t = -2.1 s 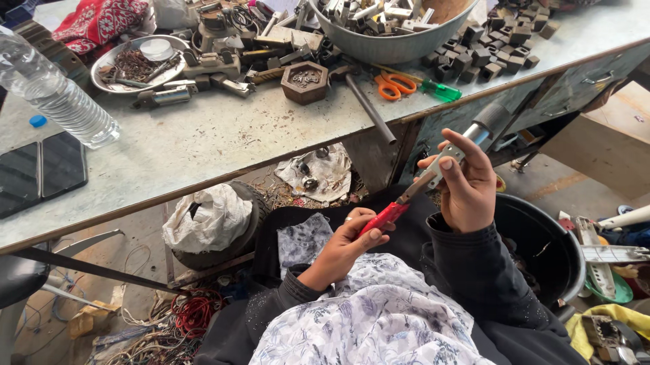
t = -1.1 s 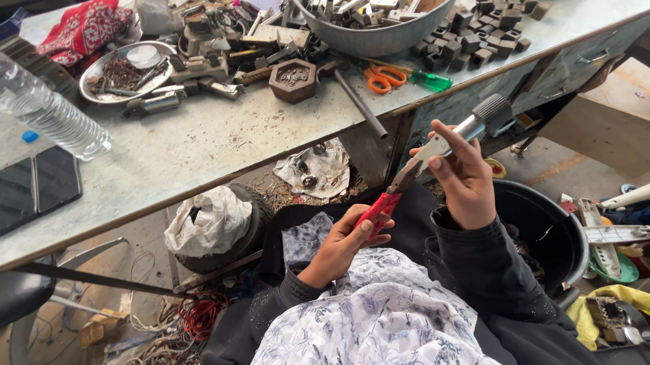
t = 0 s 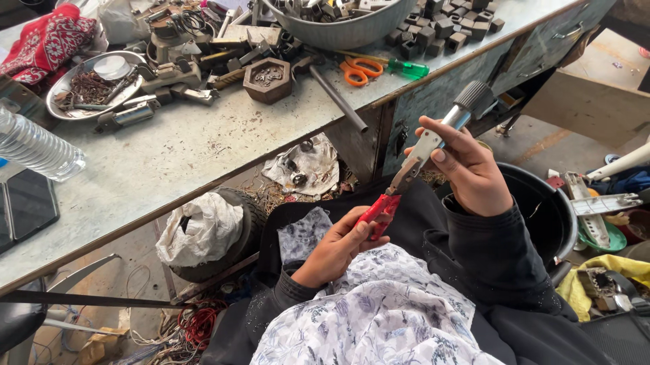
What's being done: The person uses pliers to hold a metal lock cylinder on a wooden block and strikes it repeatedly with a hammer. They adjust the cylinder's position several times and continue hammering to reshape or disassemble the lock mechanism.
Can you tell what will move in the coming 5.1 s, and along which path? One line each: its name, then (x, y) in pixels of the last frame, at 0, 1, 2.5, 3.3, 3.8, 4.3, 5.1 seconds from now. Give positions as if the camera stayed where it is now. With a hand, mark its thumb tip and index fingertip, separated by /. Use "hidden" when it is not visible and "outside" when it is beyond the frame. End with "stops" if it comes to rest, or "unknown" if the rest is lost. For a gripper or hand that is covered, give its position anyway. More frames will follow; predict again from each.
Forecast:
red-handled pliers: (390, 196) (393, 192) (394, 198) (379, 193) (334, 196) (332, 208) (222, 130)
silver lock cylinder with dark cap: (451, 122) (457, 122) (453, 134) (431, 134) (365, 131) (345, 140) (248, 74)
left hand: (364, 224)/(382, 211) (363, 219)/(381, 207) (356, 217)/(389, 226) (342, 217)/(377, 223) (313, 218)/(338, 225) (340, 222)/(352, 218) (220, 140)/(208, 139)
right hand: (438, 154)/(427, 125) (434, 152)/(435, 123) (438, 148)/(430, 129) (420, 149)/(409, 130) (358, 152)/(348, 133) (338, 175)/(328, 154) (337, 152)/(331, 127)

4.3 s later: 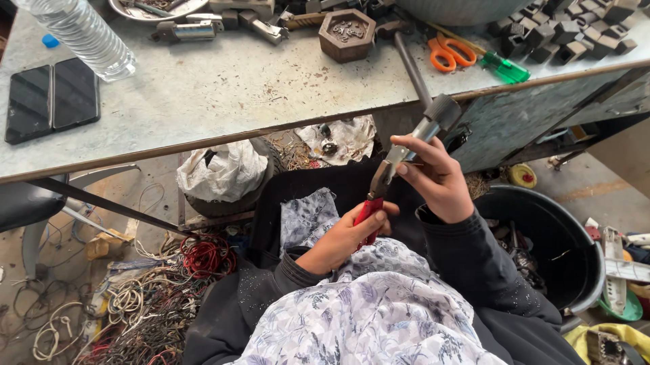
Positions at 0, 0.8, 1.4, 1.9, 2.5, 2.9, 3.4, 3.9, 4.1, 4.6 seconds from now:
red-handled pliers: (375, 198) (283, 79) (286, 73) (289, 71) (289, 72) (291, 75) (289, 75) (288, 75) (288, 75) (285, 71)
silver lock cylinder with dark cap: (420, 133) (330, 23) (328, 35) (326, 31) (327, 30) (322, 28) (327, 37) (329, 37) (329, 39) (328, 33)
metal-handled claw hammer: (411, 66) (411, 66) (400, 55) outside outside (366, 38) outside outside (361, 26) outside
left hand: (380, 215)/(391, 215) (278, 89)/(265, 84) (275, 80)/(270, 63) (273, 79)/(272, 59) (276, 81)/(271, 65) (271, 75)/(272, 62) (278, 81)/(273, 75) (279, 80)/(273, 72) (277, 80)/(272, 69) (277, 75)/(270, 65)
right hand: (399, 168)/(395, 142) (400, 141)/(405, 112) (418, 82)/(416, 58) (452, 48)/(458, 26) (425, 3)/outside (379, 65)/(376, 32) (412, 1)/outside outside (376, 43)/outside (384, 25)/(394, 17)

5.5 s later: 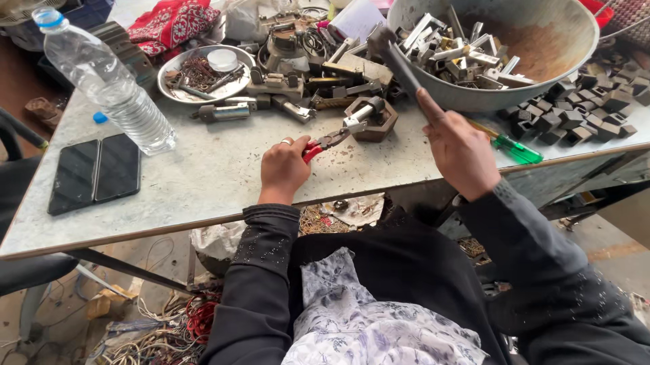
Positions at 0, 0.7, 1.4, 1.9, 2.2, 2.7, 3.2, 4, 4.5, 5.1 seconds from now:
red-handled pliers: (320, 145) (320, 151) (316, 150) (316, 150) (317, 151) (312, 145) (307, 144) (310, 166) stops
silver lock cylinder with dark cap: (363, 114) (357, 124) (357, 113) (359, 118) (361, 118) (353, 110) (352, 101) (367, 139) stops
metal-handled claw hammer: (405, 76) (396, 132) (381, 94) (378, 95) (472, 80) (430, 123) (435, 140) (435, 140) (431, 132) (433, 128)
brown hexagonal block: (372, 119) (372, 119) (372, 119) (372, 119) (372, 119) (372, 119) (372, 119) (370, 154) stops
left hand: (311, 150)/(306, 140) (312, 154)/(308, 144) (312, 154)/(306, 148) (311, 155)/(304, 146) (309, 157)/(302, 147) (298, 157)/(298, 143) (298, 156)/(297, 145) (300, 172)/(304, 159) (303, 178)/(303, 166) (305, 176)/(301, 166)
right hand: (429, 133)/(425, 94) (417, 168)/(409, 133) (414, 150)/(412, 111) (403, 144)/(399, 110) (447, 127)/(459, 96) (438, 155)/(436, 128) (367, 143)/(374, 117) (390, 169)/(385, 151) (446, 160)/(452, 137) (450, 151)/(464, 119)

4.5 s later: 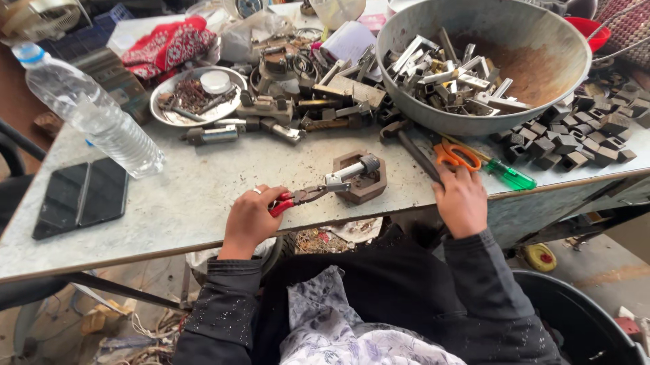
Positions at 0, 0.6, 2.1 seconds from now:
metal-handled claw hammer: (418, 157) (420, 154) (423, 219)
right hand: (433, 186)/(439, 163) (438, 177)/(451, 145) (409, 251)/(410, 244)

